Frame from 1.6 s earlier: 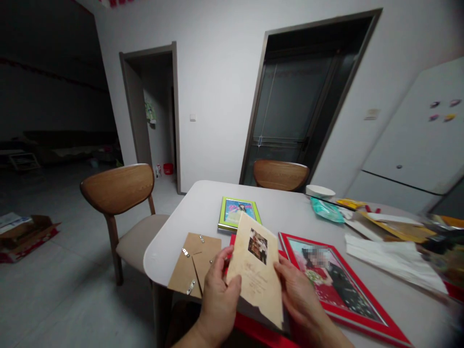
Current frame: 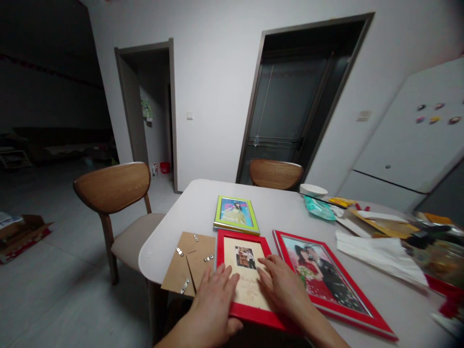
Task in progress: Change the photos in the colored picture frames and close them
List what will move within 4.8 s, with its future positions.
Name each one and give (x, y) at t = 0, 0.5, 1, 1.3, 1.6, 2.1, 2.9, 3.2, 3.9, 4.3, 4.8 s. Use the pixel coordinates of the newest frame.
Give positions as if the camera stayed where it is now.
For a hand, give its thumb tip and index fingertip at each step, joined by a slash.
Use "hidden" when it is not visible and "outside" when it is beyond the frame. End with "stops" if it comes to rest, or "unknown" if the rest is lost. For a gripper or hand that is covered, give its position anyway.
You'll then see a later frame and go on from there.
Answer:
red picture frame: (252, 274) (252, 274) (252, 274) (252, 274) (250, 271) (249, 269) (248, 269) (247, 269) (244, 270) (246, 270) (249, 259)
brown backing board with stand: (191, 264) (193, 258) (243, 263) (249, 268) (246, 266) (246, 268) (246, 265) (243, 261) (241, 269) (242, 270) (248, 260)
left hand: (238, 324)/(236, 273) (174, 287)/(179, 264) (229, 301)/(230, 272) (241, 303)/(242, 285) (245, 325)/(240, 292) (244, 321)/(237, 292) (243, 320)/(237, 293) (242, 319)/(238, 291) (242, 321)/(235, 289) (239, 326)/(235, 283) (243, 310)/(244, 287)
right hand: (260, 267)/(257, 263) (192, 282)/(197, 262) (259, 289)/(249, 271) (263, 289)/(255, 272) (259, 288)/(252, 273) (262, 266)/(258, 266) (253, 302)/(241, 300) (241, 271)/(232, 263) (237, 243)/(235, 241) (238, 235)/(240, 239) (276, 246)/(268, 242)

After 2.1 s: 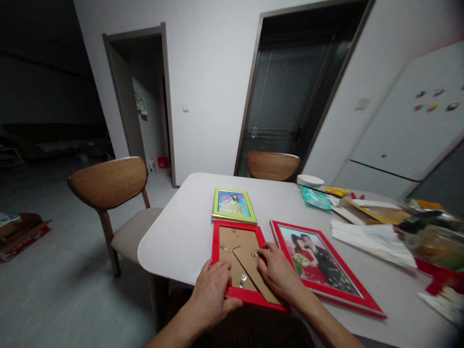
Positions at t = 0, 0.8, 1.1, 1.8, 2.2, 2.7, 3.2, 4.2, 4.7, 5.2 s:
red picture frame: (245, 260) (245, 259) (244, 260) (241, 260) (242, 261) (245, 251) (282, 248) (322, 259) stops
purple wedding photo: hidden hidden hidden hidden hidden hidden (281, 246) (321, 258) stops
green picture frame: (233, 204) (233, 204) (233, 204) (233, 204) (233, 204) (233, 204) (233, 204) (233, 204) (229, 201) (225, 213)
blue photo of woman in yellow dress: (233, 203) (233, 203) (233, 203) (233, 203) (233, 203) (233, 203) (233, 203) (233, 203) (229, 200) (224, 212)
left hand: (241, 309)/(235, 282) (240, 308)/(234, 283) (239, 308)/(235, 281) (239, 309)/(232, 279) (237, 314)/(232, 274) (240, 299)/(241, 277) (272, 255)/(250, 232) (230, 229)/(227, 211) (227, 229)/(227, 211) (234, 235)/(230, 217)
right hand: (259, 256)/(255, 256) (249, 291)/(238, 289) (238, 262)/(230, 255) (234, 235)/(233, 234) (235, 228)/(237, 231) (272, 237)/(265, 233) (298, 249)/(292, 237) (259, 226)/(257, 219) (249, 212)/(251, 209) (246, 218)/(242, 220)

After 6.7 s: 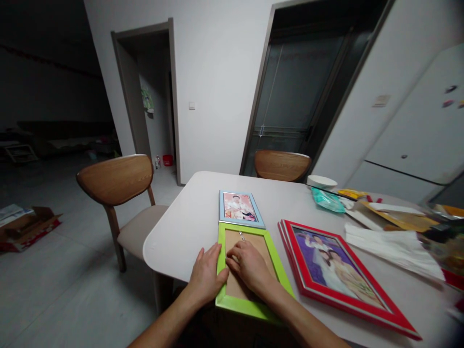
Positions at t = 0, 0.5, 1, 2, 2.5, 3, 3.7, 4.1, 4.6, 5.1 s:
green picture frame: (250, 268) (251, 267) (250, 268) (251, 267) (255, 274) (254, 267) (258, 261) (258, 262) (254, 267) (254, 268)
blue photo of woman in yellow dress: hidden hidden hidden hidden hidden (253, 265) (255, 257) (242, 241) (218, 257) (221, 258)
brown backing board with stand: (249, 266) (246, 269) (248, 270) (251, 266) (239, 253) (198, 252) (188, 250) stops
left hand: (224, 269)/(223, 245) (224, 269)/(221, 244) (224, 269)/(223, 244) (224, 268)/(222, 245) (225, 251)/(226, 247) (184, 242)/(184, 244) (232, 271)/(228, 245) (247, 272)/(254, 245) (199, 272)/(199, 250) (205, 275)/(201, 250)
right hand: (229, 258)/(228, 261) (236, 242)/(234, 246) (242, 236)/(239, 236) (255, 279)/(251, 261) (248, 263)/(245, 252) (272, 264)/(269, 247) (278, 247)/(281, 228) (273, 248)/(275, 231) (275, 264)/(271, 255) (269, 265)/(266, 252)

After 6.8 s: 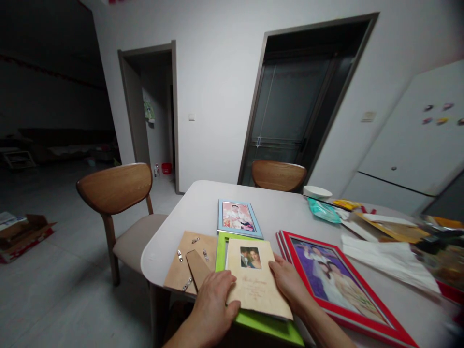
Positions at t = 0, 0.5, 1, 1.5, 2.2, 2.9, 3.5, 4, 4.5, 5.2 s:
green picture frame: (253, 282) (253, 282) (253, 282) (253, 282) (253, 282) (248, 272) (248, 274) (249, 275) (246, 274) (245, 274)
brown backing board with stand: (192, 262) (192, 262) (197, 267) (200, 252) (248, 272) (247, 271) (246, 274) (245, 274) (240, 273) (240, 267)
left hand: (235, 303)/(237, 279) (242, 310)/(244, 289) (182, 297)/(184, 262) (192, 286)/(191, 257) (244, 312)/(241, 287) (241, 327)/(235, 299) (241, 327)/(235, 293) (239, 330)/(232, 301) (239, 329)/(233, 293) (239, 329)/(232, 301)
right hand: (267, 264)/(257, 249) (261, 263)/(259, 252) (224, 279)/(222, 264) (214, 284)/(207, 263) (264, 302)/(254, 283) (258, 267)/(254, 269) (265, 267)/(260, 268) (246, 253)/(242, 250) (236, 240)/(239, 243) (226, 265)/(224, 267)

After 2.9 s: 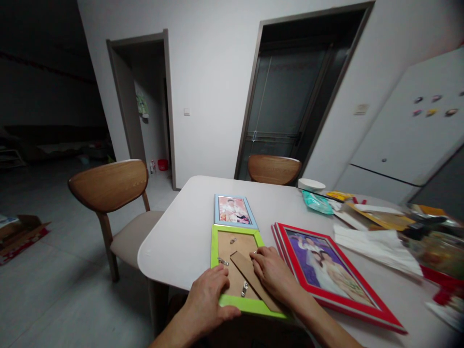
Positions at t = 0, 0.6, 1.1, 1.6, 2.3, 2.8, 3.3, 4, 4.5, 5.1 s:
green picture frame: (244, 265) (243, 267) (244, 268) (242, 267) (241, 267) (243, 266) (242, 264) (250, 258) (290, 258) (331, 258)
brown backing board with stand: (241, 264) (242, 265) (241, 266) (238, 267) (241, 261) (243, 259) (240, 261) (249, 257) hidden hidden
left hand: (237, 317)/(231, 291) (238, 317)/(231, 285) (236, 320)/(228, 293) (235, 319)/(229, 286) (236, 319)/(228, 293) (235, 316)/(229, 296) (234, 316)/(228, 295) (243, 302)/(244, 285) (315, 269)/(273, 224) (304, 274)/(297, 248)
right hand: (253, 259)/(250, 261) (261, 259)/(255, 260) (242, 247)/(238, 243) (232, 234)/(235, 237) (222, 258)/(220, 261) (221, 264)/(226, 272) (250, 292)/(241, 295) (285, 262)/(276, 249) unknown

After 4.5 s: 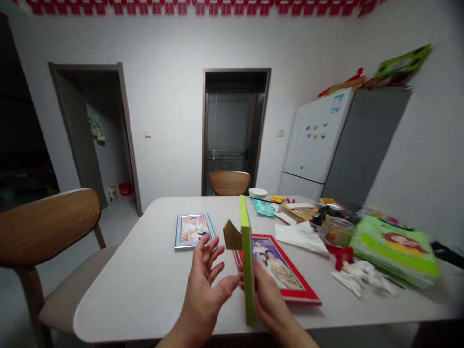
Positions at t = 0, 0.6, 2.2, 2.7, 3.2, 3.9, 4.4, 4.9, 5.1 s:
green picture frame: (235, 269) (269, 259) (270, 264) stops
light blue picture frame: (194, 230) (194, 230) (181, 272) (187, 273) (198, 284) (200, 288) stops
left hand: (235, 276)/(211, 241) (250, 280)/(244, 256) (203, 317)/(197, 296) (167, 302)/(157, 279) (176, 341)/(176, 306) outside/(182, 325) stops

